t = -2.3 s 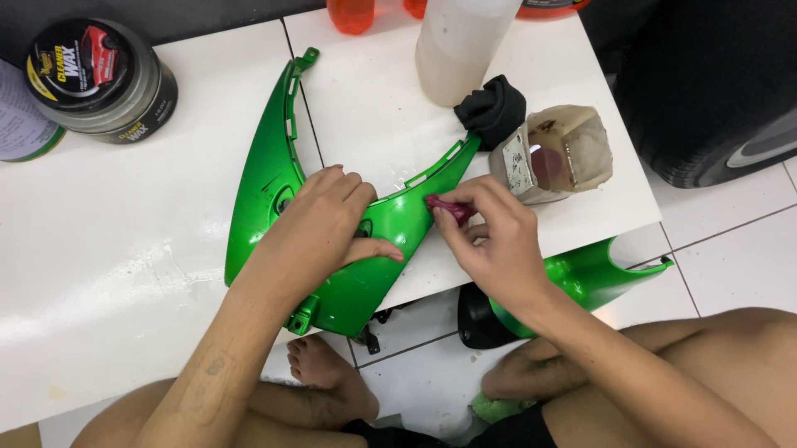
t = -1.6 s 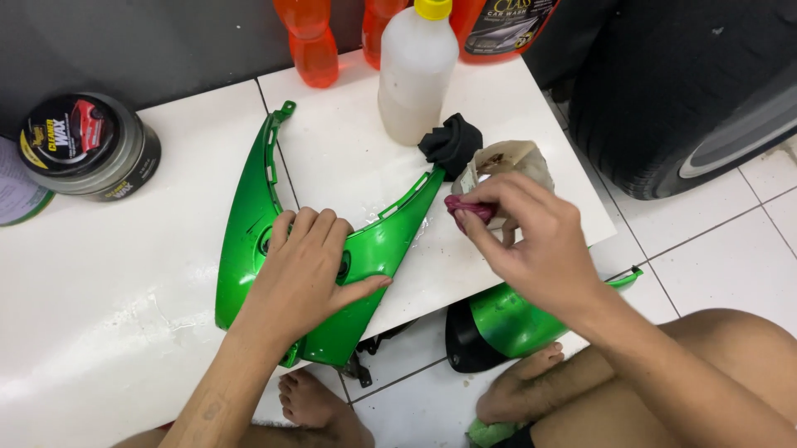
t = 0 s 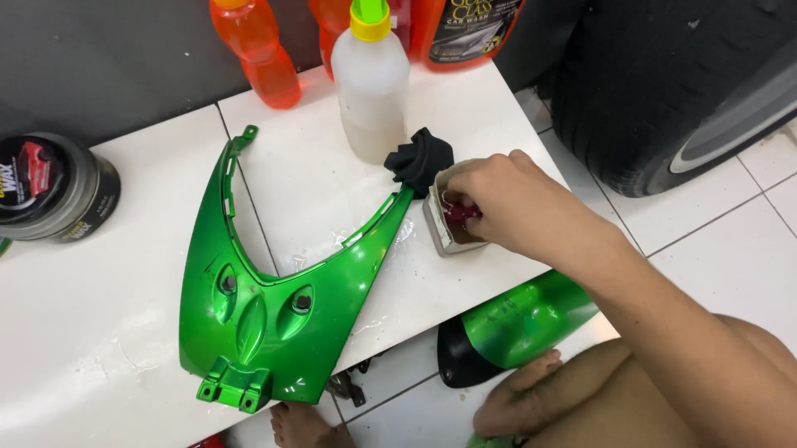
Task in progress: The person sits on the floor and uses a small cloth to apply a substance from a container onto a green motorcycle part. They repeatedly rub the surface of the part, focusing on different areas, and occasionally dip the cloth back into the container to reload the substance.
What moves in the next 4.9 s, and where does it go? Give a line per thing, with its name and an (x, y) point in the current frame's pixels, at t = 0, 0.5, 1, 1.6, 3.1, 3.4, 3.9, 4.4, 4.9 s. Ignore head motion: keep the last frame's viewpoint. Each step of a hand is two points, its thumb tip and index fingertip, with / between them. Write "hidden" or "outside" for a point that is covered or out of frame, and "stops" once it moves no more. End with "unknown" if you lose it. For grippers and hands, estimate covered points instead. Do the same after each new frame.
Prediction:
green V-shaped motorcycle fairing: (259, 305) (259, 305) (259, 305) (257, 305) (238, 327) (235, 330) (227, 333) (250, 323) (263, 316)
small magenta cloth: (462, 212) (463, 201) (456, 200) (478, 168) (373, 285) (384, 271) (371, 267) (354, 276) (358, 286)
right hand: (470, 227)/(448, 201) (468, 217)/(447, 190) (454, 211)/(448, 186) (483, 174)/(484, 145) (367, 285)/(372, 266) (379, 272)/(381, 256) (373, 262)/(370, 250) (349, 274)/(350, 260) (352, 275)/(343, 266)

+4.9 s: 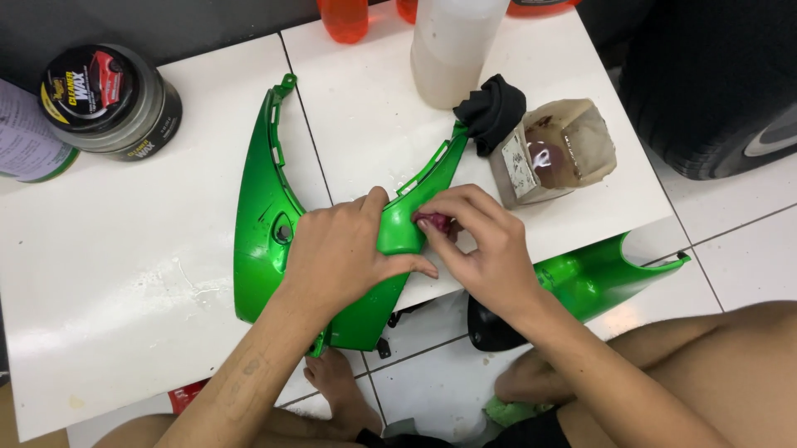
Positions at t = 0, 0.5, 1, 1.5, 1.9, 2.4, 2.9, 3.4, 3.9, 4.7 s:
green V-shaped motorcycle fairing: (326, 249) (324, 243) (321, 248) (333, 253) (333, 266) (347, 278) (361, 261) (364, 266) (361, 264) (367, 264)
small magenta cloth: (435, 223) (437, 214) (425, 202) (417, 222) (425, 202) (411, 206) (399, 216) (393, 240) (387, 245) (391, 232)
left hand: (436, 282)/(376, 220) (423, 238)/(383, 191) (370, 293)/(327, 232) (386, 287)/(333, 230) (384, 272)/(326, 254) (397, 270)/(339, 261) (394, 324)/(357, 248) (396, 296)/(363, 243) (397, 300)/(366, 242) (344, 336)/(335, 246)
right hand: (428, 212)/(423, 201) (430, 210)/(427, 198) (422, 203)/(418, 191) (410, 216)/(409, 209) (414, 209)/(415, 203) (400, 214)/(396, 209) (389, 216)/(384, 208) (387, 235)/(381, 228) (384, 236)/(375, 231) (380, 236)/(376, 230)

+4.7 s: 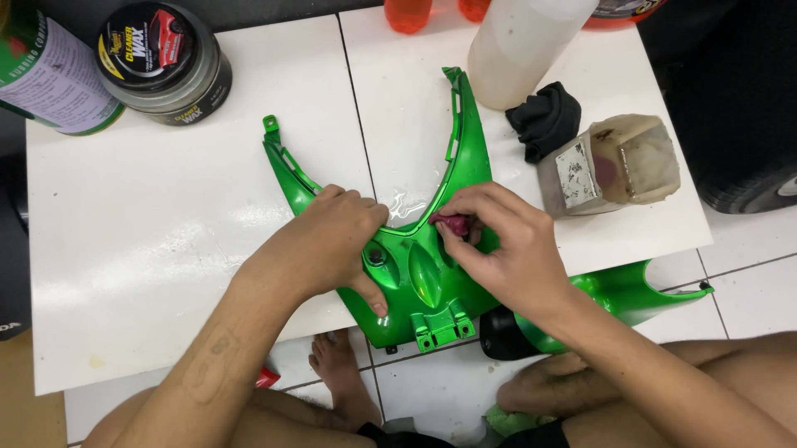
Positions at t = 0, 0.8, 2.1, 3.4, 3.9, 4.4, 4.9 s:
green V-shaped motorcycle fairing: (413, 255) (418, 235) (412, 243) (415, 197) (425, 179) (441, 175) (442, 175)
small magenta cloth: (452, 224) (425, 248) (443, 264) (458, 221) (464, 208) (444, 212) (457, 193)
left hand: (384, 324)/(378, 233) (402, 304)/(392, 226) (393, 312)/(390, 230) (422, 259)/(381, 217) (428, 262)/(395, 204) (403, 282)/(364, 268) (408, 286)/(370, 272)
right hand: (440, 227)/(439, 220) (419, 238)/(413, 238) (433, 262)/(428, 260) (442, 223)/(442, 214) (454, 204)/(453, 198) (435, 207)/(432, 200) (437, 198)/(436, 191)

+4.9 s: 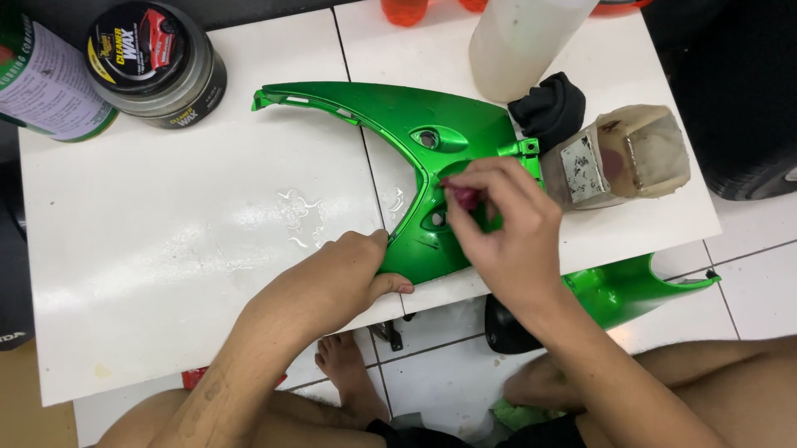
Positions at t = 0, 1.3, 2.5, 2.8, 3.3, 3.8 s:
small magenta cloth: (463, 195) (459, 223) (462, 242) (461, 249) (452, 247) (439, 241)
left hand: (415, 289)/(376, 276) (419, 281)/(381, 267) (408, 278)/(382, 254) (410, 278)/(382, 252) (407, 281)/(378, 255) (386, 306)/(378, 254)
right hand: (443, 201)/(442, 194) (463, 221)/(456, 215) (451, 235)/(447, 229) (459, 237)/(456, 232) (443, 245)/(434, 239) (424, 243)/(418, 240)

